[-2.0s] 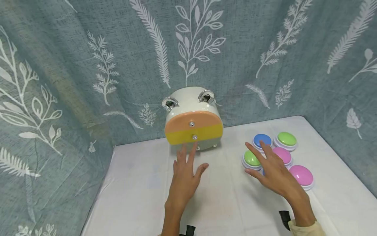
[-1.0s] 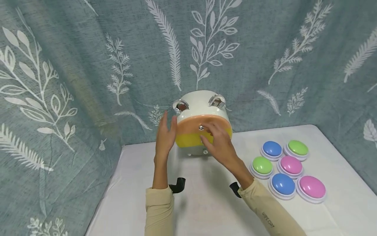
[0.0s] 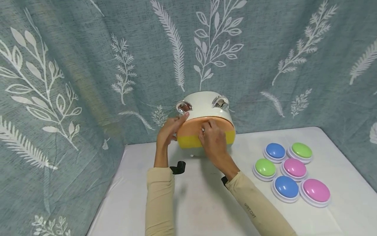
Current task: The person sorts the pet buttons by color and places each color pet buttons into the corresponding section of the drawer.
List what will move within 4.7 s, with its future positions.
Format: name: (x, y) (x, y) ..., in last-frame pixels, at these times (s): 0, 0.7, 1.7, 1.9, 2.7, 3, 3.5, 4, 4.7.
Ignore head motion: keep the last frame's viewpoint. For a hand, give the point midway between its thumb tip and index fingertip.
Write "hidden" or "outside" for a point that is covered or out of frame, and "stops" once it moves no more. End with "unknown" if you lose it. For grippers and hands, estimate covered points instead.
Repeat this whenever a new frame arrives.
orange drawer: (203, 127) (207, 135) (207, 140) stops
blue pet button: (275, 152) (275, 152) (275, 152) (275, 152) (273, 151) (272, 151) (276, 139) (259, 124) (205, 123)
right hand: (194, 130) (197, 144) (207, 148) (236, 140) (264, 151) (262, 150) (263, 140) (246, 123) (194, 123)

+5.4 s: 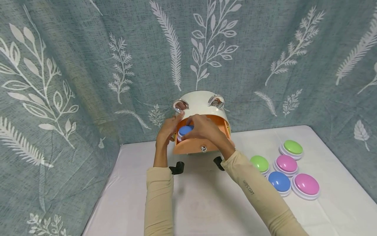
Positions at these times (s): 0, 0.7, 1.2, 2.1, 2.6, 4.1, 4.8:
blue pet button: (279, 183) (279, 183) (279, 183) (280, 181) (280, 180) (221, 122) (214, 131)
right hand: (176, 133) (189, 122) (247, 142) (263, 178) (263, 177) (207, 122) (205, 130)

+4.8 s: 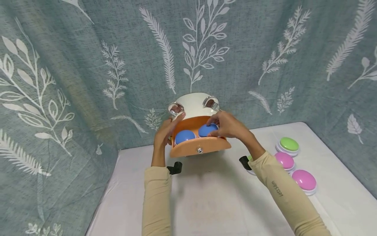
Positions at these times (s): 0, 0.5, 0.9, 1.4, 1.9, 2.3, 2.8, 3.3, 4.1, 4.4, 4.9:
orange drawer: (200, 140) (200, 140) (200, 140) (200, 141) (197, 138) (196, 128) (197, 125) stops
left hand: (172, 116) (171, 116) (170, 115) (171, 115) (170, 115) (170, 116) (170, 115) (171, 116) (176, 124) stops
right hand: (200, 131) (201, 134) (205, 130) (195, 146) (185, 146) (186, 134) (186, 129) (185, 128) (192, 139) (189, 141) (190, 152)

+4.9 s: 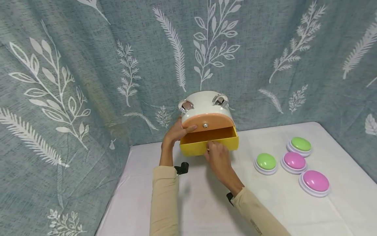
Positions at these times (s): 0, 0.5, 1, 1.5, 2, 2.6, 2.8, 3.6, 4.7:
green pet button: (266, 163) (266, 163) (266, 163) (266, 163) (266, 163) (265, 162) (265, 162) (267, 148) (201, 138)
right hand: (200, 150) (201, 154) (201, 156) (202, 159) (246, 159) (250, 161) (251, 162) (253, 147) (188, 137)

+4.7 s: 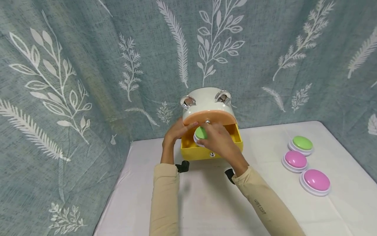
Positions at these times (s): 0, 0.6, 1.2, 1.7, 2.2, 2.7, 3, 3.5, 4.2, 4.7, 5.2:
green pet button: (203, 135) (192, 142) (196, 143) stops
green pet button: (302, 144) (302, 144) (302, 144) (302, 144) (302, 144) (302, 143) (300, 143) (295, 134) (247, 128) (221, 133) (222, 138)
right hand: (190, 134) (181, 143) (187, 138) (241, 142) (287, 143) (286, 139) (284, 142) (281, 133) (234, 127) (209, 133) (208, 139)

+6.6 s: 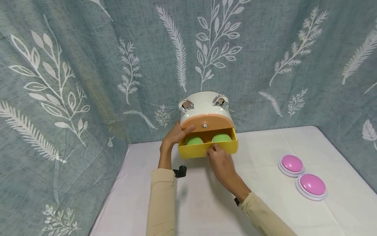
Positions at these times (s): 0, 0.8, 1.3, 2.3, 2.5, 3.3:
yellow drawer: (208, 144) (207, 137) stops
gray-green drawer: hidden (204, 149) (204, 149) (209, 152) (209, 154) (210, 158)
right hand: (199, 153) (197, 141) (200, 143) (202, 159) (202, 164) (202, 173)

